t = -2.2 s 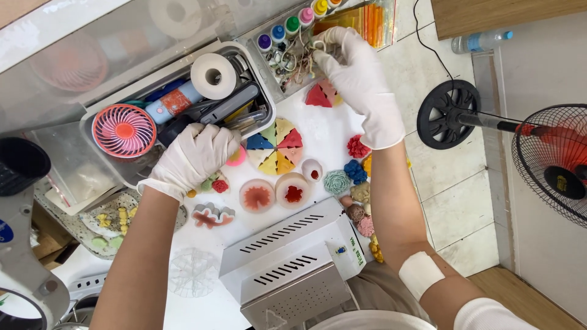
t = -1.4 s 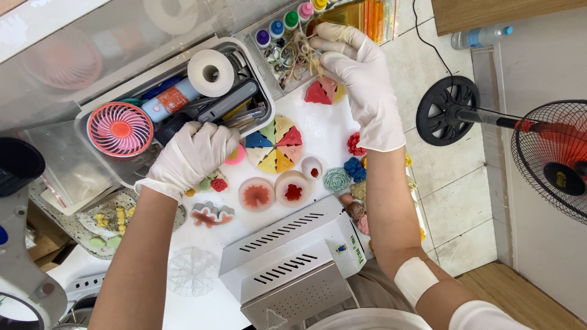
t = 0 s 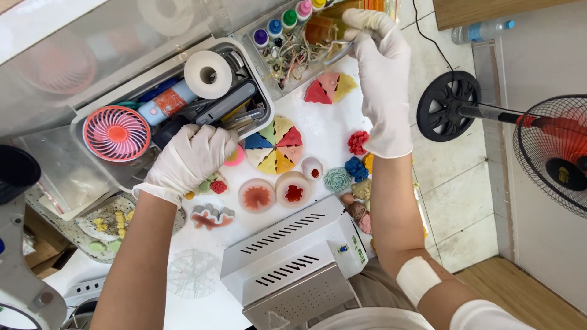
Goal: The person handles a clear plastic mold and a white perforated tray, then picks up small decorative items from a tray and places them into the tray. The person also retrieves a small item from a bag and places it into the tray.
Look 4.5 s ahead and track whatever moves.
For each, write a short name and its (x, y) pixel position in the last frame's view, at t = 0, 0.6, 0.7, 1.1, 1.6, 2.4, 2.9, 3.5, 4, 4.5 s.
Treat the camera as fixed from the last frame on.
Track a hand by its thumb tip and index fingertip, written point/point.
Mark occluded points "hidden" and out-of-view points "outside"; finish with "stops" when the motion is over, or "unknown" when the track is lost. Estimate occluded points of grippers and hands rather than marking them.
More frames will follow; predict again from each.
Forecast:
light blue and white wick string: (338, 47) (374, 35) (377, 34) (377, 20) (334, 26) stops
right hand: (355, 35)/(348, 18) (408, 33)/(410, 10) (411, 33)/(416, 10) (403, 29)/(397, 3) (368, 32)/(357, 9) (325, 49)/(325, 43) (333, 38)/(340, 28) (291, 68)/(292, 53) (331, 43)/(333, 33) (304, 54)/(313, 37)

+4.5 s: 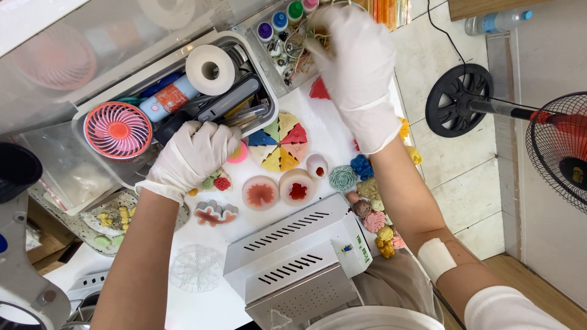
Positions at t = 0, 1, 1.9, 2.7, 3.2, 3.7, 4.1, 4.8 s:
right hand: (307, 47)/(317, 29) (327, 33)/(335, 25) (338, 48)/(326, 41) (315, 71)/(294, 64) (368, 51)/(348, 26) (320, 102)/(330, 35) (305, 93)/(316, 37) (303, 78)/(319, 20)

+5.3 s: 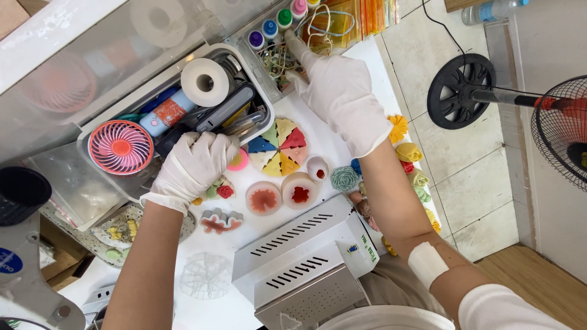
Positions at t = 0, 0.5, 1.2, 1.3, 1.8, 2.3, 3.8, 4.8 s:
right hand: (292, 81)/(292, 37) (304, 68)/(295, 38) (297, 64)/(271, 51) (298, 68)/(277, 61) (296, 72)/(272, 60) (342, 72)/(330, 51) (328, 84)/(303, 60) (303, 72)/(306, 65)

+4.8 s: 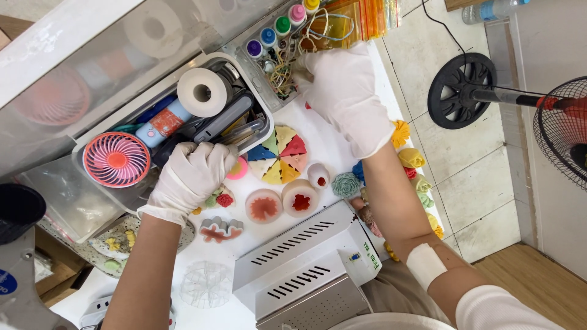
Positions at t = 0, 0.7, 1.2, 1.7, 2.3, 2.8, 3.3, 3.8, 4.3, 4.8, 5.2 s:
small metal wick tab: hidden hidden (340, 42) (430, 109) hidden hidden (438, 121) (401, 31) (356, 31) (370, 71) (392, 122)
left hand: (223, 157)/(228, 148) (219, 157)/(228, 147) (220, 158)/(229, 149) (223, 157)/(230, 142) (227, 244)/(205, 230) outside (219, 311)/(192, 302) (272, 211)/(260, 186) (290, 226)/(281, 200) (328, 266)/(318, 241) (357, 312)/(348, 294)
right hand: (301, 78)/(303, 71) (295, 66)/(301, 63) (343, 52)/(353, 46) (445, 116)/(448, 99) outside outside (454, 124)/(454, 113) (409, 43)/(408, 36) (364, 38)/(366, 31) (379, 75)/(377, 64) (400, 122)/(399, 116)

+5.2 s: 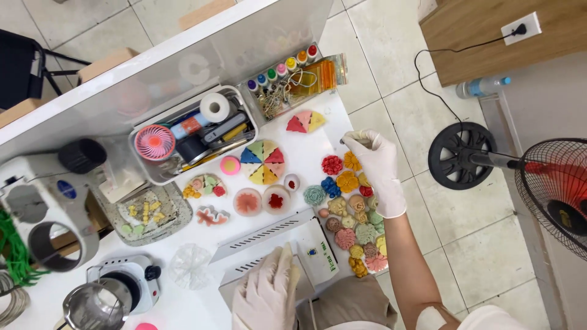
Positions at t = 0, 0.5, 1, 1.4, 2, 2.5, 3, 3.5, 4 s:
small metal wick tab: (342, 140) (308, 111) hidden hidden hidden hidden hidden hidden hidden
left hand: (293, 270)/(285, 247) (281, 304)/(273, 285) (241, 295)/(228, 275) (241, 291)/(229, 267) (245, 290)/(235, 265) (245, 285)/(235, 262) (243, 286)/(232, 263) (251, 295)/(245, 271) (249, 289)/(241, 266)
right hand: (347, 140)/(348, 137) (309, 113)/(315, 109) (282, 90)/(284, 84) (284, 93)/(284, 87) (303, 96)/(304, 83) (289, 94)/(293, 84) (288, 85)/(290, 79) (299, 90)/(300, 86) (290, 92)/(291, 92)

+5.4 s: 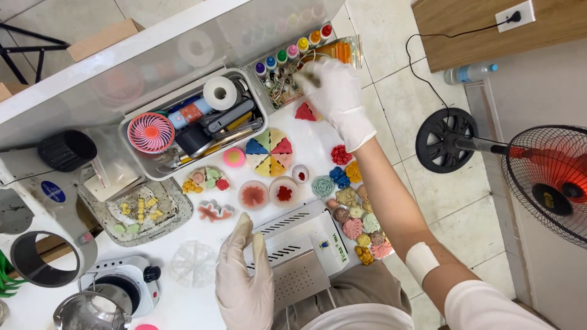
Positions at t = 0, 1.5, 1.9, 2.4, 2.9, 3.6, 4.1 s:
short green wick: hidden (274, 231) (275, 278) outside outside outside outside
left hand: (261, 240)/(244, 219) (272, 250)/(277, 227) (266, 298)/(270, 275) outside outside outside outside
right hand: (296, 81)/(305, 77) (302, 233)/(293, 218) (308, 290)/(294, 275) outside outside outside outside

